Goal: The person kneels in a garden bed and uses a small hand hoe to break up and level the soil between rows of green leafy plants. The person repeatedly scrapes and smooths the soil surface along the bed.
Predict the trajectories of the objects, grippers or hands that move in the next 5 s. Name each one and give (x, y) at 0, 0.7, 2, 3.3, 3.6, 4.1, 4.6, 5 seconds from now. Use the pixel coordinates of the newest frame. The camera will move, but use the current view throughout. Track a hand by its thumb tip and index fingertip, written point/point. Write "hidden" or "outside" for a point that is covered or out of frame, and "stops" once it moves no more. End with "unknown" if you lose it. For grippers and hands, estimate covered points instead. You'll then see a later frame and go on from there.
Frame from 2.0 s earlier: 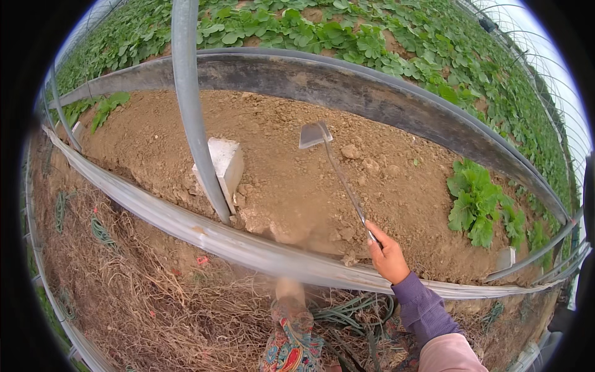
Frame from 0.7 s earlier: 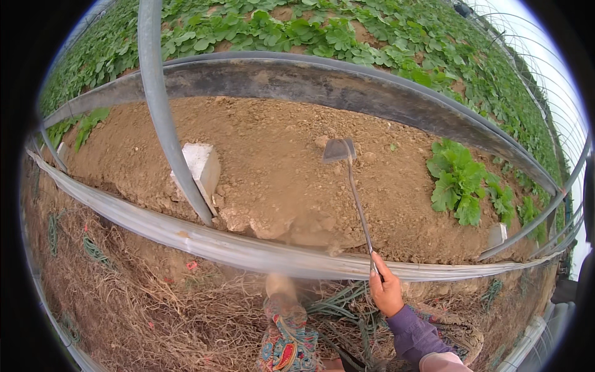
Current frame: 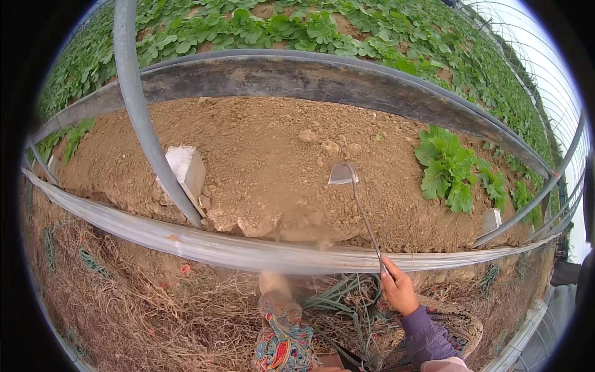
small metal hand hoe: (362, 213) (367, 208) (380, 166) (375, 138) (354, 134) (315, 157) (282, 205) (291, 207)
right hand: (385, 271)/(388, 252) (385, 265)/(388, 248) (390, 196)/(388, 187) (389, 152)/(384, 148) (373, 157)/(369, 150) (348, 217)/(343, 198) (330, 251)/(321, 234) (339, 259)/(334, 240)

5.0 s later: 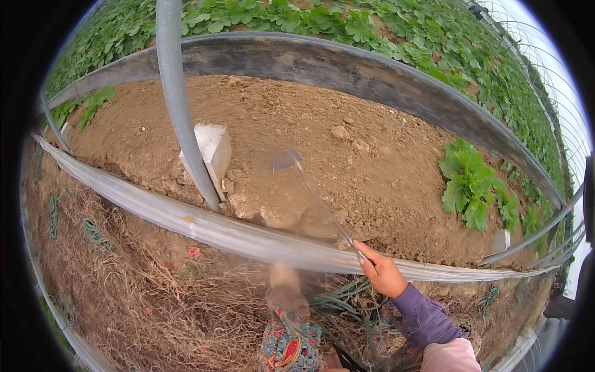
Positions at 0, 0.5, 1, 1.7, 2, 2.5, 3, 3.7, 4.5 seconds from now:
small metal hand hoe: (320, 202) (408, 227) (398, 221) (323, 182) (304, 146) (315, 144) (322, 133) (272, 113) (314, 131)
right hand: (362, 260)/(358, 240) (419, 282)/(419, 269) (407, 273)/(408, 258) (361, 231)/(357, 214) (339, 189)/(334, 175) (343, 189)/(339, 174) (341, 177)/(340, 158) (283, 151)/(283, 138) (337, 194)/(336, 173)

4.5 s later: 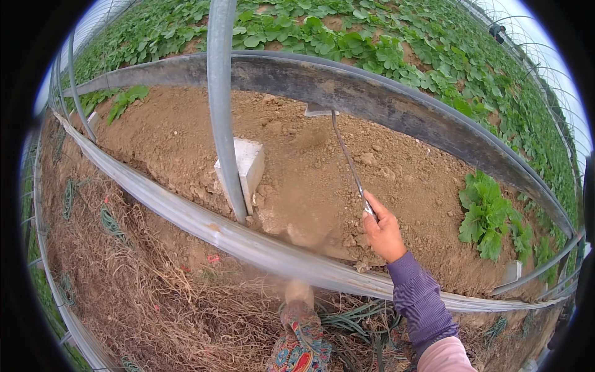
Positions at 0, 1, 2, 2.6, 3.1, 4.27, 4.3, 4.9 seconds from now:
small metal hand hoe: (347, 156) (346, 152) (348, 207) (386, 212) (415, 252) (470, 215) (459, 224) (458, 223)
right hand: (363, 218)/(364, 199) (362, 203)/(360, 187) (374, 265)/(371, 247) (401, 283)/(401, 264) (419, 310)/(423, 293) (472, 251)/(470, 240) (470, 252)/(468, 241) (454, 261)/(457, 248)

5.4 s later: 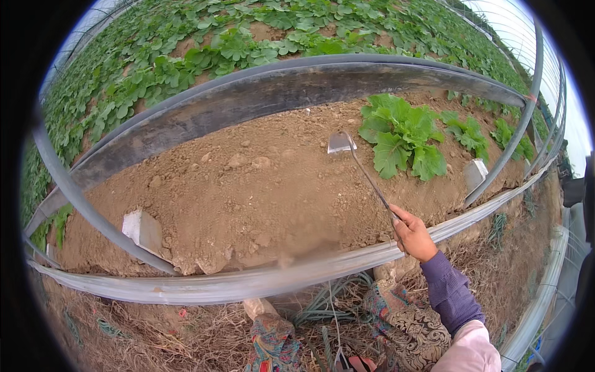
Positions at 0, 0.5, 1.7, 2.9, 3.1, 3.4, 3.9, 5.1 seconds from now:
small metal hand hoe: (367, 176) (355, 181) (282, 168) (331, 206) (324, 175) (314, 180) (326, 189) (318, 160)
left hand: outside outside/(381, 370) (270, 220)/(262, 200) (304, 265)/(299, 244) (304, 254)/(298, 233) (293, 256)/(288, 236) (299, 243)/(296, 224) (293, 224)/(290, 203)
right hand: (396, 225)/(389, 213) (373, 244)/(375, 225) (355, 288)/(354, 292) (355, 283)/(355, 284) stops

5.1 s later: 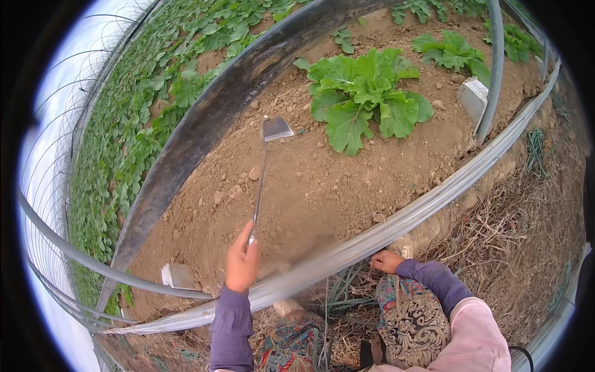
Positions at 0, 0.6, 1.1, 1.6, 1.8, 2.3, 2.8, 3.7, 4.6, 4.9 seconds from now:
small metal hand hoe: (261, 178) (273, 201) (276, 192) (318, 176) (304, 162) (334, 161) (337, 161) (297, 177) (255, 216) (236, 260)
left hand: (255, 245)/(251, 226) (264, 259)/(262, 244) (273, 258)/(270, 243) (307, 236)/(303, 216) (300, 214)/(295, 200) (319, 218)/(316, 200) (325, 216)/(322, 199) (285, 235)/(281, 218) (261, 284)/(252, 269) (252, 311)/(244, 299)
right hand: (372, 265)/(375, 265) (369, 265)/(373, 265) (369, 264)/(372, 265) (369, 265)/(372, 266) (369, 265)/(373, 267) (371, 266)/(373, 266) (369, 266)/(372, 266) (370, 265)/(373, 266) (377, 261)/(380, 263) (385, 256)/(386, 259)

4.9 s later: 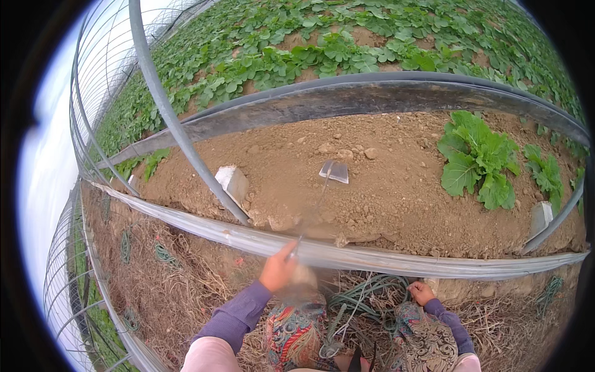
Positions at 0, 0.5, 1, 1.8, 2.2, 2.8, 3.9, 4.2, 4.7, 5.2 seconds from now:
small metal hand hoe: (315, 206) (287, 230) (326, 206) (323, 256) (294, 273) (206, 279) (200, 199) (202, 192) (186, 198) (186, 193)
left hand: (295, 258)/(293, 243) (288, 280)/(299, 259) (330, 275)/(326, 268) (273, 339)/(277, 312) (236, 358)/(245, 337) (160, 366)/(164, 367) (171, 296)/(174, 297) (194, 285)/(197, 285) (201, 279)/(204, 277) (193, 276)/(196, 273)
right hand: (411, 287)/(409, 291) (454, 276)/(448, 276) (367, 295)/(360, 297) (296, 305)/(289, 308) (267, 307)/(259, 312) (183, 310)/(186, 308) (183, 238)/(192, 231) (186, 232)/(196, 224) (180, 233)/(189, 222) (174, 225)/(186, 215)

